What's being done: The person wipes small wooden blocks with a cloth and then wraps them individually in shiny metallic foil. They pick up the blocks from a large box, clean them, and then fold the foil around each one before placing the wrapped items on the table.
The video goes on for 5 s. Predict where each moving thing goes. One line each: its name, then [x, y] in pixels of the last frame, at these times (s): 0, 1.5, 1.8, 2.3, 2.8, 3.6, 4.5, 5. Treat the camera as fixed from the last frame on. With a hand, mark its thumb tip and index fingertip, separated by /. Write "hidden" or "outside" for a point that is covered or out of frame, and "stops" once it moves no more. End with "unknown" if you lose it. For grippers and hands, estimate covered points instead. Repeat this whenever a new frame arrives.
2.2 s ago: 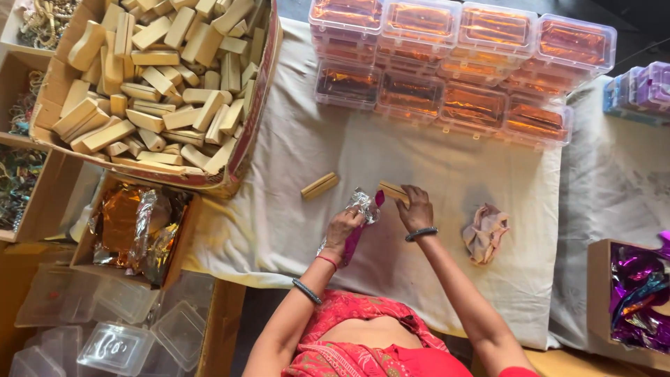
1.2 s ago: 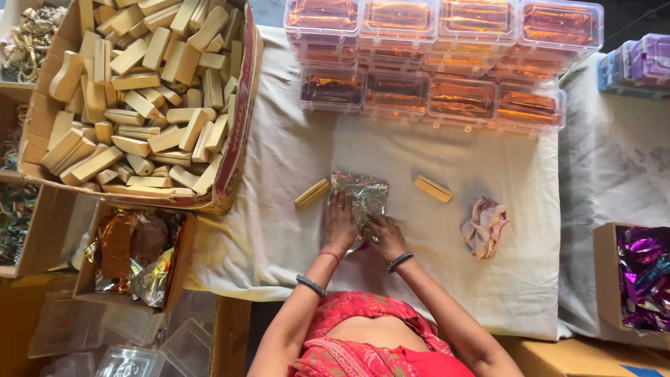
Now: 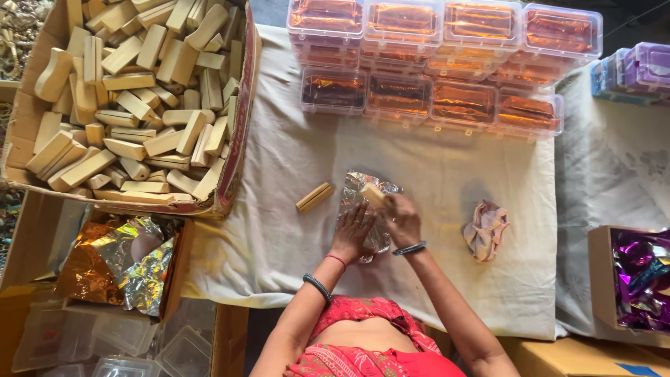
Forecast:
purple and silver foil sheet: [368, 212] [365, 215] [367, 215] [368, 216] [374, 220] [377, 206] stops
left hand: [375, 253]/[375, 214] [374, 252]/[374, 217] [376, 247]/[376, 215] [368, 227]/[366, 214] [369, 233]/[368, 209] [366, 234]/[370, 209] [369, 183]/[372, 177] [369, 185]/[373, 175]
right hand: [381, 208]/[386, 197] [385, 189]/[385, 184] [390, 192]/[389, 188] [381, 214]/[381, 207] [390, 223]/[389, 214] [387, 193]/[389, 181] stops

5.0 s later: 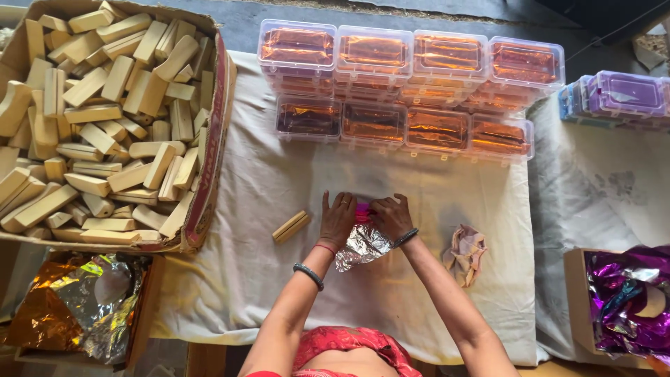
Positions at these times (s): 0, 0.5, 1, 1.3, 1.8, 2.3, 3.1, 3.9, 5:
purple and silver foil sheet: [363, 230] [357, 223] [353, 223] [353, 224] [354, 226] [353, 221] [351, 223] [355, 231] [417, 180]
left hand: [350, 211]/[353, 201] [364, 265]/[362, 250] [355, 276]/[359, 251] [354, 277]/[360, 252] [354, 276]/[361, 252] [354, 267]/[358, 245] [352, 267]/[357, 246] [349, 270]/[357, 251] [347, 288]/[351, 258]
right hand: [371, 216]/[371, 207] [371, 217]/[367, 207] [370, 215]/[366, 208] [370, 222]/[367, 218] [370, 223]/[364, 209] [371, 219]/[365, 206] [371, 227]/[367, 221] [373, 239]/[372, 229] [431, 199]/[438, 179]

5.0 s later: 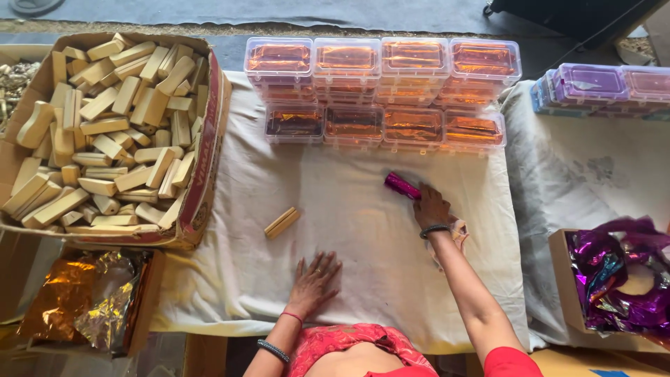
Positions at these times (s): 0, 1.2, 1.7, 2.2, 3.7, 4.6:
round pale pink stone: [114, 287] [114, 287] [114, 287] [114, 287] hidden [132, 274]
left hand: [337, 291]/[339, 262] [90, 318]/[81, 314] [106, 310]/[90, 297] [117, 301]/[107, 294] [79, 305]/[45, 304] [126, 294]/[130, 295]

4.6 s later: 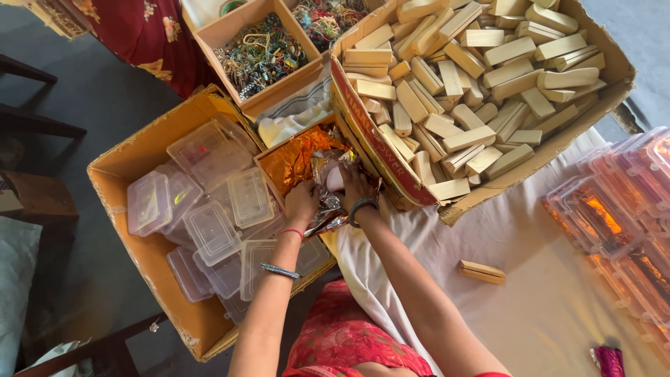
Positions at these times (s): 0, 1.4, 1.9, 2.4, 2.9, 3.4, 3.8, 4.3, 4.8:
orange and silver foil sheet: hidden [321, 192] [341, 198] [255, 182] [322, 196] [310, 200] [318, 202] [294, 215] [471, 333]
round pale pink stone: [335, 178] hidden [314, 164] [314, 164] [314, 164] [307, 166] [333, 178] [338, 198] [338, 198]
left hand: [318, 186]/[316, 187] [305, 186]/[304, 194] [318, 187]/[324, 183] [235, 194]/[246, 205] [328, 221]/[329, 217] [329, 218]/[327, 217] [332, 217]/[329, 218] [318, 244]/[318, 236] outside/[477, 374]
right hand: [338, 196]/[340, 161] [432, 269]/[433, 259] [335, 235]/[338, 194] [339, 194]/[343, 184] [340, 188]/[339, 182] [308, 181]/[303, 148] [330, 191]/[326, 163] [391, 249]/[394, 237] outside

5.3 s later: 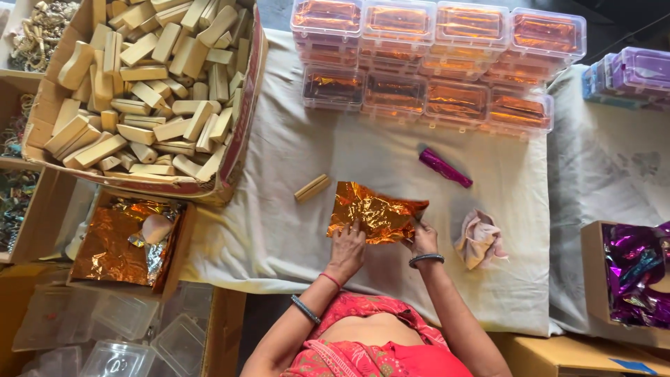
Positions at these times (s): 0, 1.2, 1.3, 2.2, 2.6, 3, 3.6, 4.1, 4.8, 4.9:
orange and silver foil sheet: [375, 214] [384, 205] [381, 207] [371, 202] [377, 196] [377, 198] [376, 198] [375, 203] stops
left hand: [360, 245]/[360, 237] [378, 208]/[389, 211] [374, 207]/[384, 211] [354, 224]/[349, 216] [347, 208]/[341, 192] [378, 217]/[377, 214] [367, 224]/[375, 215] [386, 245]/[381, 207] stops
right hand: [411, 218]/[407, 217] [422, 213]/[406, 207] [420, 215]/[411, 197] [395, 230]/[411, 209] [396, 238]/[402, 218] [395, 239]/[402, 221] [395, 238]/[401, 222] [398, 235]/[403, 219] [368, 199]/[367, 187] [369, 192]/[366, 177]

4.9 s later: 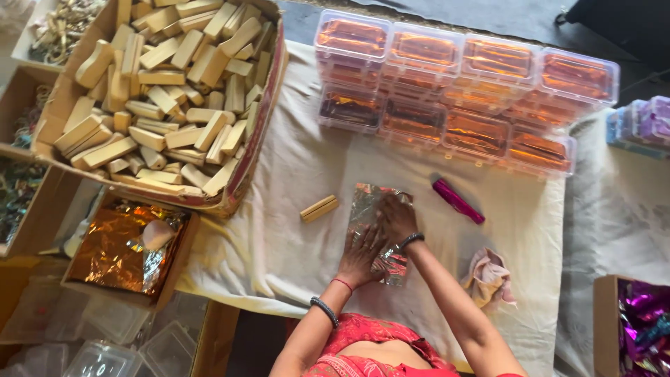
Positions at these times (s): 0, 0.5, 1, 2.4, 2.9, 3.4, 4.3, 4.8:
small wooden block: [319, 208] [314, 214] [350, 225] [382, 211] [379, 212] [376, 213] [379, 212] hidden
left hand: [385, 274]/[386, 236] [386, 270]/[382, 236] [383, 266]/[377, 233] [388, 277]/[386, 237] [387, 272]/[385, 233] [367, 202]/[360, 182] [367, 197]/[371, 189] [361, 203]/[367, 196]
right hand: [376, 217]/[375, 201] [324, 215]/[318, 209] [359, 236]/[354, 219] [392, 199]/[391, 191] [392, 219]/[388, 210] [395, 220]/[387, 206] [394, 217]/[391, 203] [392, 219]/[392, 213]

